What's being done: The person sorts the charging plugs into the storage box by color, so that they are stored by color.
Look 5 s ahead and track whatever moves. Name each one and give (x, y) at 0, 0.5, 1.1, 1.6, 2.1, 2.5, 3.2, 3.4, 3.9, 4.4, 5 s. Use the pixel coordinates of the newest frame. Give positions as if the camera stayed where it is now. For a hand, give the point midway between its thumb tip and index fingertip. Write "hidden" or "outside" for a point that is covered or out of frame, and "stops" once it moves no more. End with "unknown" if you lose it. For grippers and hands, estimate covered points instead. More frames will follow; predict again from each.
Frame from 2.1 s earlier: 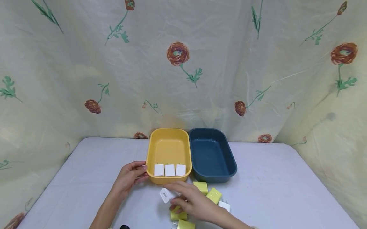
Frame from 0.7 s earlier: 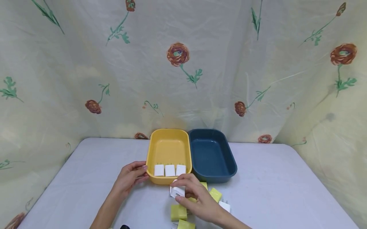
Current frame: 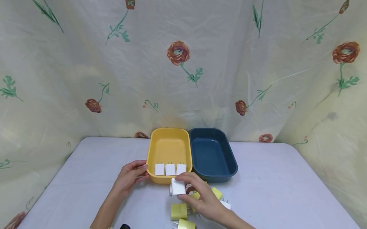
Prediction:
white charging plug: (178, 187) (179, 185) (181, 180) (179, 168) (174, 156) (168, 151) (163, 152) (162, 153) (160, 154) stops
right hand: (182, 181) (183, 180) (185, 176) (184, 164) (179, 154) (174, 149) (168, 151) (166, 151) (165, 152) (166, 152) (173, 154)

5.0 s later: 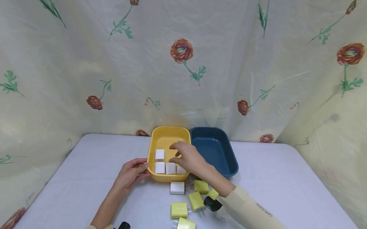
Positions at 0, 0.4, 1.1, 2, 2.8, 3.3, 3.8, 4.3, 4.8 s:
white charging plug: (225, 210) (225, 210) (225, 210) (223, 209) (224, 210) (225, 210) (227, 211) (231, 208) (237, 198)
right hand: (175, 153) (192, 162) (213, 188) (224, 207) (223, 206) (223, 206) (225, 207) (228, 203) (235, 194)

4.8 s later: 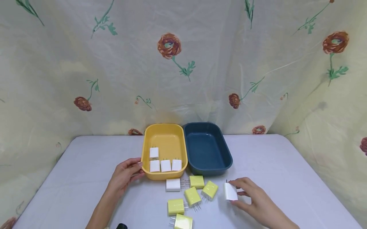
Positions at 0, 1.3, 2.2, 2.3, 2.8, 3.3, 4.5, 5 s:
white charging plug: (231, 191) (202, 172) (172, 153) (170, 151) (166, 149) (165, 150) stops
right hand: (229, 187) (205, 169) (177, 151) (176, 149) stops

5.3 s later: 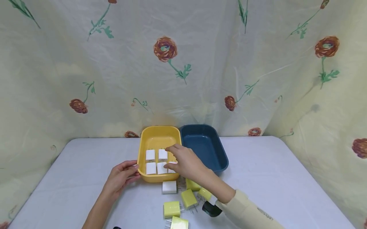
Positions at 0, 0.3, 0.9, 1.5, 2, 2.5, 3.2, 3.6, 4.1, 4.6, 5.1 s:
white charging plug: (169, 187) (169, 187) (169, 188) (166, 190) (166, 194) (164, 194) (159, 194) (160, 191) (169, 191) (174, 186) (179, 176)
right hand: (170, 156) (171, 168) (178, 188) (175, 186) (175, 187) (167, 190) (165, 189) (163, 187) (172, 185) (178, 180) (182, 172)

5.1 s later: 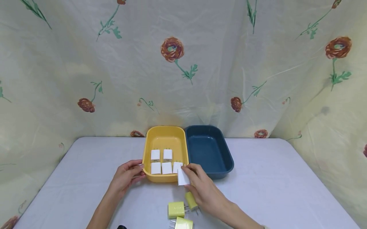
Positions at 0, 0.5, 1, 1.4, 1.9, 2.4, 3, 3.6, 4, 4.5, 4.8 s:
white charging plug: (183, 177) (183, 161) (182, 164) (184, 166) (182, 155) (178, 148) (179, 148) (178, 153) stops
right hand: (187, 173) (187, 158) (184, 160) (186, 163) (185, 153) (182, 146) (182, 146) (183, 147) (185, 147) (192, 157) (201, 166)

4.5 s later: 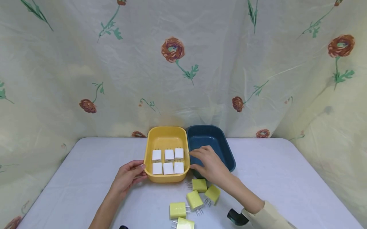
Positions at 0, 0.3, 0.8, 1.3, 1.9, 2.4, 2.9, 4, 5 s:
yellow charging plug: (213, 194) (213, 194) (212, 195) (216, 197) (217, 203) (217, 203) (217, 204) (222, 174) (207, 160)
right hand: (193, 157) (203, 167) (214, 192) (217, 194) (223, 206) (215, 196) (216, 198) (223, 172) (210, 157)

